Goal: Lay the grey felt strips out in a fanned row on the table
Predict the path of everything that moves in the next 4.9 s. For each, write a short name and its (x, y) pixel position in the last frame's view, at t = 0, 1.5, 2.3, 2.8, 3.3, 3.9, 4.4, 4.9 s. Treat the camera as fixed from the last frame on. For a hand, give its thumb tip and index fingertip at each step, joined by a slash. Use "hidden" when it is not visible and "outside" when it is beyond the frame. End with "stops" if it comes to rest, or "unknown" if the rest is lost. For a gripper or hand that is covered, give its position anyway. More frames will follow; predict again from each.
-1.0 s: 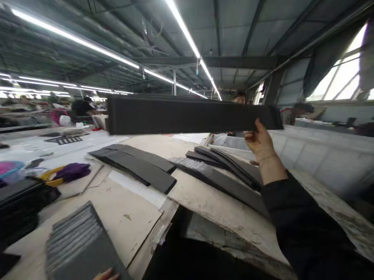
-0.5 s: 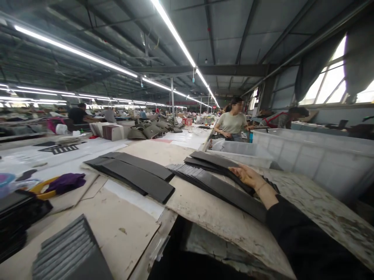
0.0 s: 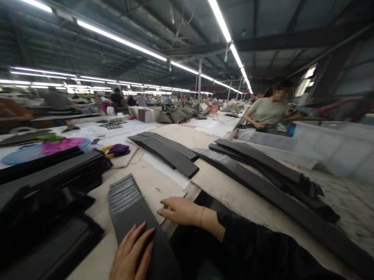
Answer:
fanned stack of grey felt strips: (142, 237) (143, 279) outside (144, 279) (144, 279) outside stops
left hand: (148, 249)/(153, 231) (128, 240)/(128, 235) (132, 238)/(140, 222) (137, 235)/(145, 228) (136, 240)/(141, 235) (118, 256)/(123, 246) (113, 266)/(120, 259) (103, 248)/(110, 238)
right hand: (157, 215)/(157, 206) (141, 262)/(131, 261) (134, 265)/(124, 265) (137, 264)/(129, 265) (144, 236)/(134, 218) (131, 246)/(127, 240) (123, 264)/(124, 250) (121, 268)/(118, 250)

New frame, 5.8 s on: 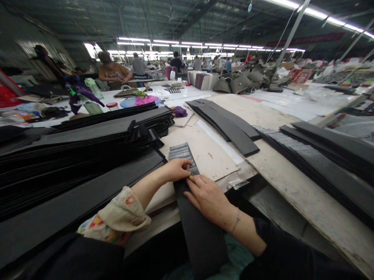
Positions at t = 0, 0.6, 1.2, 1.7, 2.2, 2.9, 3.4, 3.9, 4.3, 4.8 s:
left hand: (190, 174)/(193, 167) (191, 173)/(197, 173) (191, 177)/(197, 176) (180, 183)/(181, 176) (179, 185)/(182, 182) (173, 171)/(170, 175) (180, 160)/(180, 165) (189, 169)/(194, 165) (191, 170)/(196, 171) (187, 175)/(191, 174)
right hand: (186, 193)/(185, 184) (189, 192)/(188, 188) (195, 178)/(193, 161) (188, 181)/(185, 173) (186, 183)/(185, 181) (185, 185)/(185, 181) (186, 186)/(184, 180) (187, 186)/(186, 181) (189, 185)/(187, 182) (191, 178)/(189, 180)

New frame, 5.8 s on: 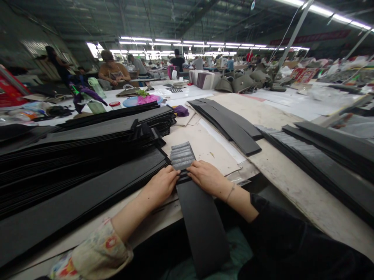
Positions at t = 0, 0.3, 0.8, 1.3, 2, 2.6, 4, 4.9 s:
left hand: (179, 175)/(181, 175) (180, 181)/(185, 179) (179, 174)/(175, 183) (177, 169)/(177, 171) (201, 157)/(201, 163) (192, 168)/(198, 167) (185, 177)/(187, 173) (177, 166)/(178, 165)
right hand: (188, 175)/(189, 174) (189, 184)/(191, 179) (191, 186)/(191, 179) (191, 186)/(190, 178) (192, 185)/(192, 180) (192, 184)/(192, 181) (189, 177)/(186, 171) (189, 178)/(191, 177)

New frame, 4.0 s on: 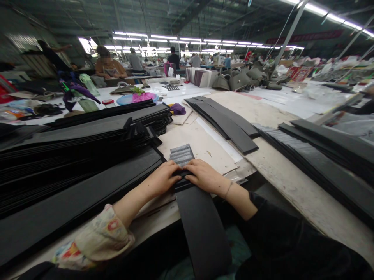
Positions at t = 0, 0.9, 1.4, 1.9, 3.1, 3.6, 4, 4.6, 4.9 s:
fanned stack of grey felt strips: (200, 212) (201, 212) (201, 212) (200, 211) (200, 213) (201, 214) (200, 211) (203, 220) (204, 219)
left hand: (181, 177)/(184, 173) (173, 166)/(175, 165) (181, 162)/(178, 166) (193, 162)/(197, 158) (188, 171)/(194, 170) (178, 175)/(181, 169) (179, 174)/(181, 174) (174, 172)/(179, 168) (179, 170)/(180, 171)
right hand: (186, 178)/(183, 171) (186, 178)/(188, 177) (186, 178)/(188, 178) (188, 179)/(189, 180) (193, 172)/(193, 156) (189, 173)/(187, 166) (183, 173)/(183, 172) (186, 183)/(188, 180) (186, 183)/(188, 180)

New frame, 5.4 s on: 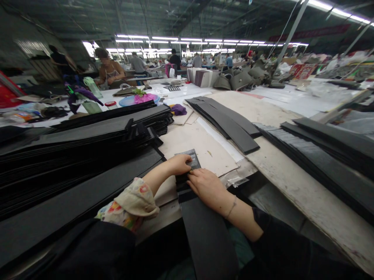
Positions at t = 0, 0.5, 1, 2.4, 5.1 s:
fanned stack of grey felt strips: (203, 215) (202, 214) (202, 215) (201, 216) (199, 202)
left hand: (189, 168)/(192, 165) (191, 167)/(196, 164) (191, 170)/(196, 169) (172, 178)/(177, 178) (197, 195)/(200, 180)
right hand: (188, 182)/(189, 182) (190, 180)/(190, 183) (192, 180)/(191, 182) (185, 176)/(191, 174) (365, 147)/(345, 152)

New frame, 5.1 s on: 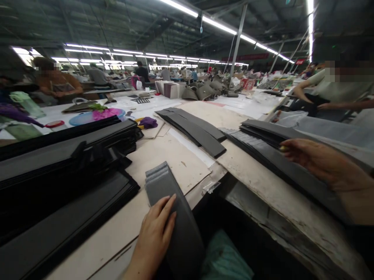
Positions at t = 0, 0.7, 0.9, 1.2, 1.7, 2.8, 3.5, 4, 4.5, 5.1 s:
fanned stack of grey felt strips: (177, 222) (175, 224) (175, 225) (175, 225) (175, 225) (175, 223) (175, 224) (176, 225) (176, 233) (178, 232)
left hand: (174, 214)/(176, 196) (171, 214)/(174, 193) (171, 214)/(174, 192) (170, 214)/(172, 192) (169, 215)/(175, 195) (168, 218)/(178, 202) (169, 216)/(177, 199) (171, 217)/(179, 205) (152, 207)/(158, 197) (159, 190)/(153, 196)
right hand: (290, 141)/(280, 146) (169, 193)/(166, 198) (169, 186)/(164, 197) (172, 190)/(165, 191) (166, 185)/(166, 185) (173, 184)/(177, 193) (177, 186)/(173, 185) (172, 187)/(169, 188) (172, 200)/(172, 200) (172, 202)/(173, 201)

